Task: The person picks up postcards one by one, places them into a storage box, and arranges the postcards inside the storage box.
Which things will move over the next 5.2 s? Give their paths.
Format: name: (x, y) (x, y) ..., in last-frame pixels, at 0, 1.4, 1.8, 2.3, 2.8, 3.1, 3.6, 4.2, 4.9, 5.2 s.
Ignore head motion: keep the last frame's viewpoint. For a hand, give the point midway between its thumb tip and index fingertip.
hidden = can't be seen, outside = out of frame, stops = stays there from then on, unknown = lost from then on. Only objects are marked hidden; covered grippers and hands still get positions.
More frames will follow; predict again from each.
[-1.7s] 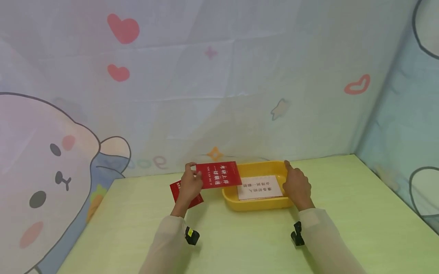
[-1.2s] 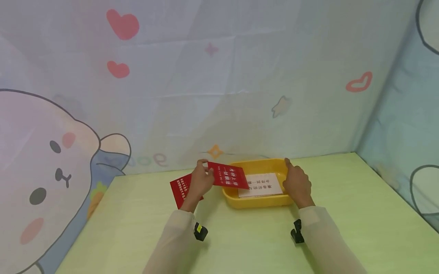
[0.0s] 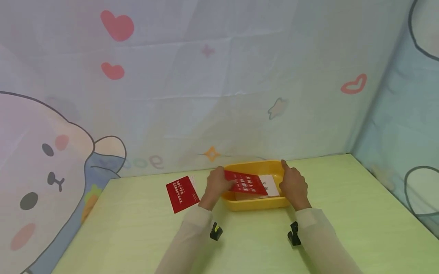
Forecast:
red postcard with large white characters: (246, 183) (255, 185) stops
left hand: (236, 175) (250, 181) (250, 181) (250, 181) (250, 181) (250, 181) (252, 186) stops

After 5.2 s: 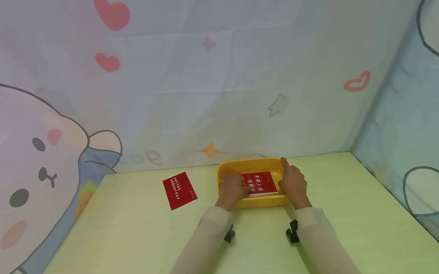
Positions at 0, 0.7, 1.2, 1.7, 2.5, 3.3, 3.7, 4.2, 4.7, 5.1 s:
left hand: (249, 182) (248, 175) (244, 169) (234, 163) (209, 165) (189, 175) (188, 177) (186, 180) (185, 182) (183, 184)

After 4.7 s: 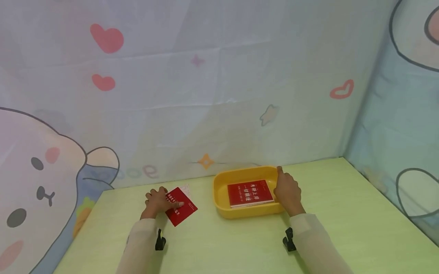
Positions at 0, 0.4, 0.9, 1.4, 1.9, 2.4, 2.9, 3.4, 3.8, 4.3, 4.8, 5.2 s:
red postcard with two lines of small text: (180, 206) (180, 206) (180, 205) (182, 204) (182, 200) (183, 189) (191, 181) (196, 177) (203, 176) (213, 177) (223, 181) (228, 187)
left hand: (183, 194) (181, 195) (181, 191) (179, 186) (175, 184) (175, 180) (181, 174) (186, 171) (193, 169) (204, 170) (212, 172) (219, 174)

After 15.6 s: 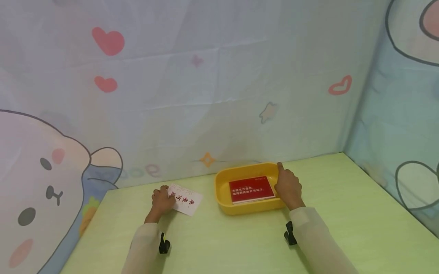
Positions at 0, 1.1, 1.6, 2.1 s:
white postcard with red characters: (184, 199) (189, 194) (195, 183) (208, 177)
left hand: (180, 186) (180, 184) (184, 176) (197, 171)

